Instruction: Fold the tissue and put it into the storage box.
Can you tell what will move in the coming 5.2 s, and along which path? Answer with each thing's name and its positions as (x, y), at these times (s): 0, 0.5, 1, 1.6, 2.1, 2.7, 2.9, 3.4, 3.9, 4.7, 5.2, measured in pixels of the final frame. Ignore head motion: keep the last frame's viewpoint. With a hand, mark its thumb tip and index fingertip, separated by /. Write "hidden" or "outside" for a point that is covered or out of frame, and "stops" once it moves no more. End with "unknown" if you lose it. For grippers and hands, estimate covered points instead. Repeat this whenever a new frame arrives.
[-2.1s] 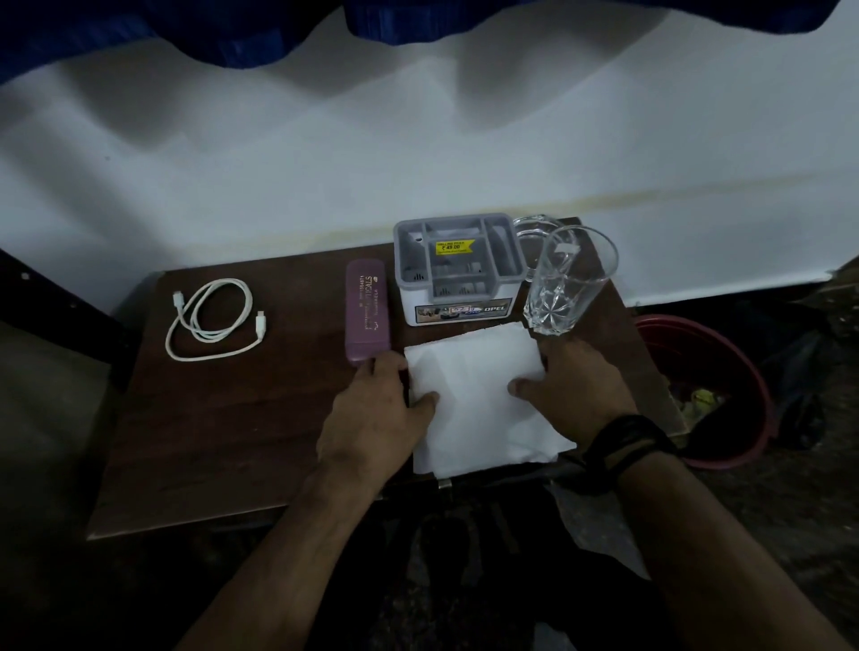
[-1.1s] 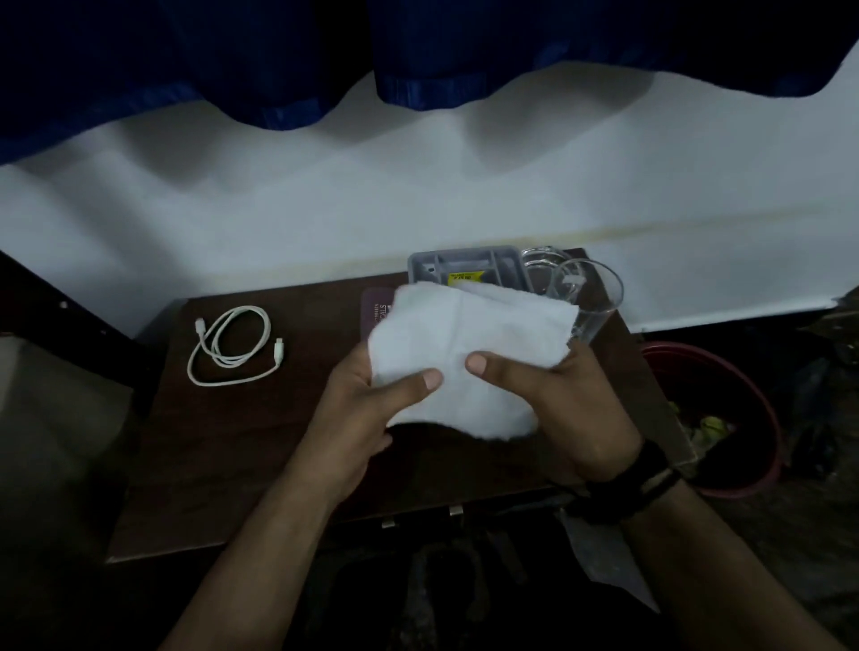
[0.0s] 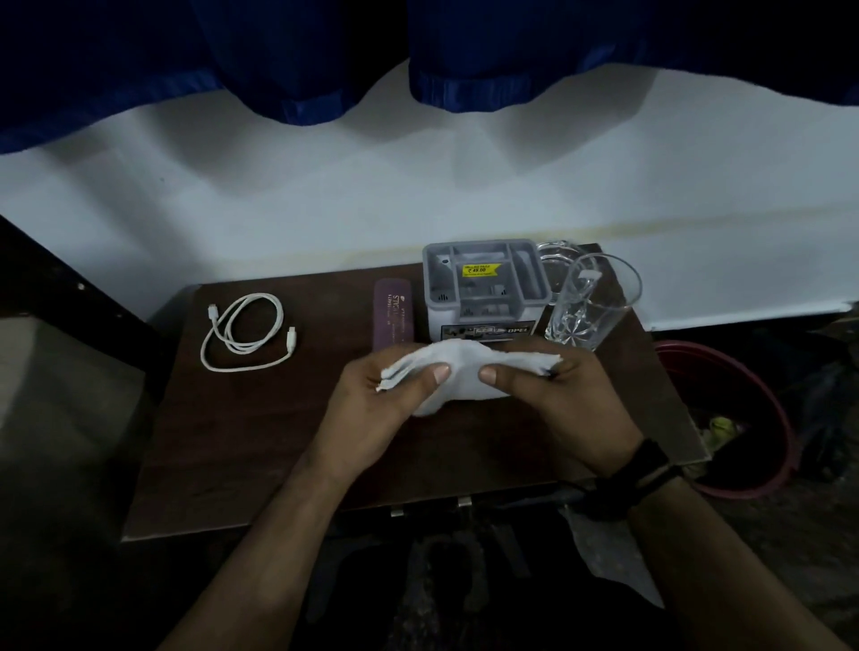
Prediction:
white paper tissue: (463, 369) (462, 380) (462, 367) (474, 374) (475, 382) (453, 360) (452, 366) (440, 384) (441, 391) (462, 380) (459, 396)
left hand: (439, 371)/(445, 357) (441, 386)/(445, 354) (445, 391)/(441, 352) (459, 356)/(461, 295) (462, 372)/(449, 298) (437, 352)/(434, 346) (433, 353)/(439, 345) (425, 359)/(451, 374) (445, 367)/(452, 363) (455, 379)/(459, 362) (434, 363)/(456, 344)
right hand: (493, 373)/(487, 355) (484, 379)/(483, 355) (481, 388)/(479, 345) (485, 375)/(484, 343) (487, 368)/(479, 347) (486, 371)/(475, 351) (489, 375)/(481, 358) (466, 412)/(452, 392) (465, 364)/(475, 358) (473, 385)/(459, 356) (484, 388)/(487, 391)

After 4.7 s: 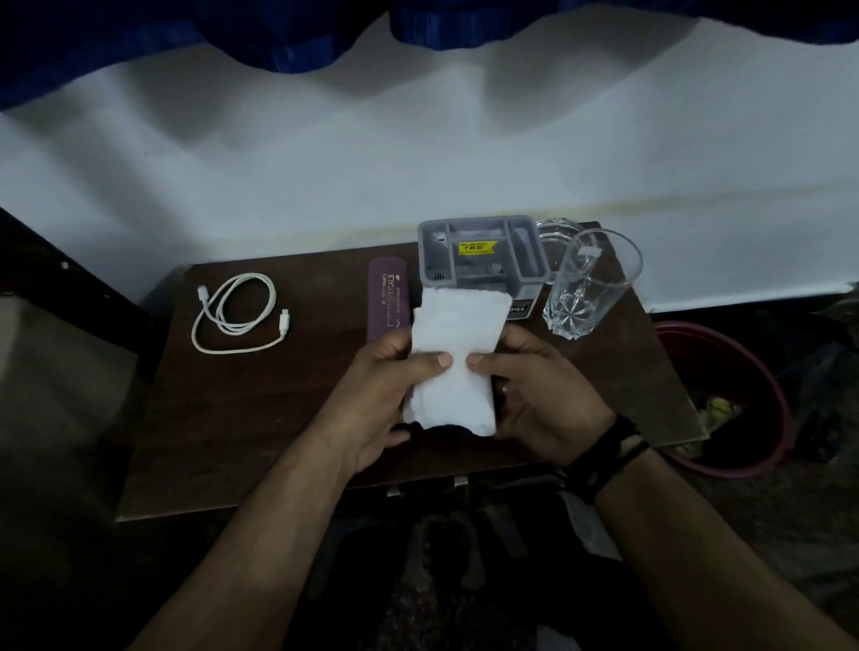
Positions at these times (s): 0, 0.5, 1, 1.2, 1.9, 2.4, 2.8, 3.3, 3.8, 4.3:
white paper tissue: (458, 360) (455, 375) (447, 361) (452, 358) (454, 380) (456, 367) (448, 343) (497, 231) (484, 204) (478, 209)
left hand: (450, 358)/(454, 340) (429, 341)/(452, 322) (446, 345)/(448, 328) (450, 338)/(450, 324) (446, 345)/(449, 339) (441, 353)/(437, 314) (451, 349)/(439, 280) (475, 217)/(492, 208) (471, 174)/(489, 180) (467, 193)/(474, 191)
right hand: (469, 365)/(455, 336) (481, 367)/(483, 369) (486, 318)/(462, 330) (462, 350)/(451, 346) (469, 341)/(453, 335) (473, 348)/(463, 344) (458, 340)/(456, 338) (505, 267)/(525, 237) (513, 279)/(522, 255) (515, 280)/(520, 261)

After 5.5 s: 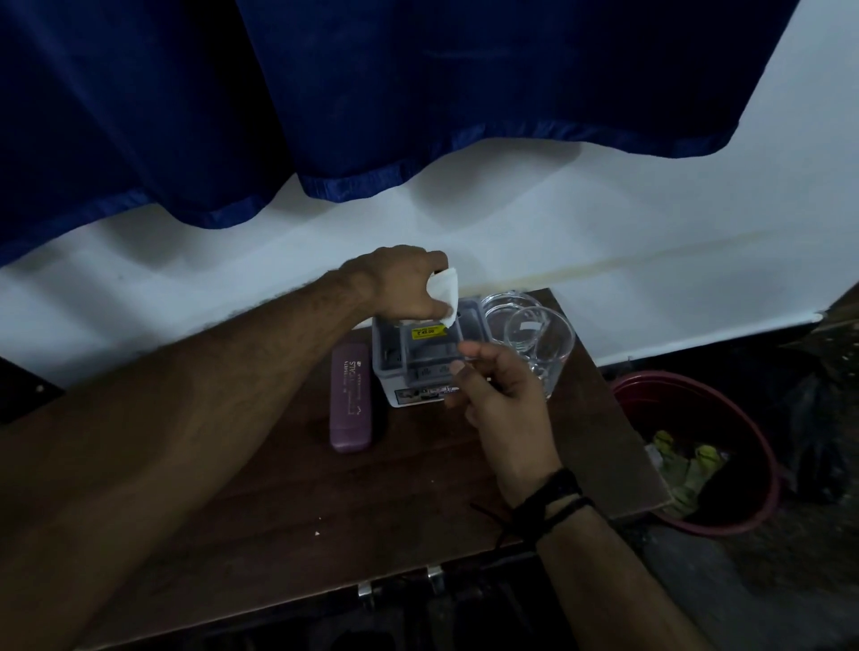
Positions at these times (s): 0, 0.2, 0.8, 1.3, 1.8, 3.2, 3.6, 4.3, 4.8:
white paper tissue: (443, 294) (440, 299) (433, 303) (436, 309) (436, 313) (430, 315) (436, 315) (442, 339) (442, 339)
left hand: (449, 309)/(438, 277) (440, 304)/(427, 293) (415, 309)/(404, 292) (415, 316)/(421, 300) (432, 308)/(429, 302) (410, 310)/(415, 303) (421, 312)/(417, 309) (526, 391)/(512, 363) (541, 384)/(513, 335)
right hand: (456, 364)/(456, 349) (454, 363)/(455, 350) (456, 365)/(454, 351) (453, 365)/(450, 354) (453, 365)/(450, 355) (452, 366)/(448, 356) (455, 366)/(451, 358) (556, 389)/(608, 329) (517, 386)/(549, 344)

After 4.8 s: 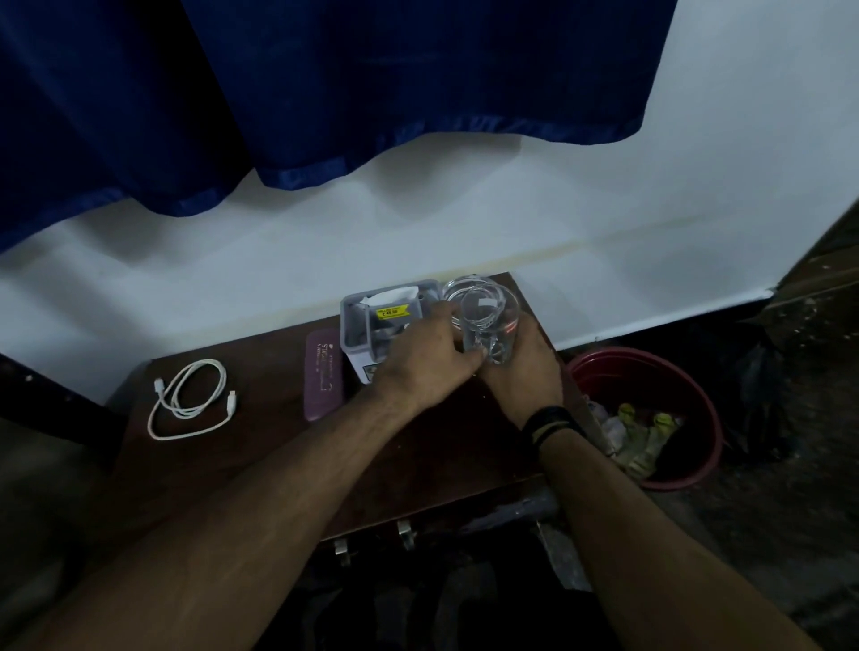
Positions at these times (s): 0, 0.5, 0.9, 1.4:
clear drinking glass: (489, 323) (487, 276) (469, 250) (470, 264)
left hand: (489, 350)/(466, 309) (475, 293)/(454, 254) (462, 260)/(437, 232) (464, 276)/(440, 252)
right hand: (470, 355)/(501, 317) (465, 310)/(500, 274) (443, 280)/(483, 255) (440, 292)/(482, 268)

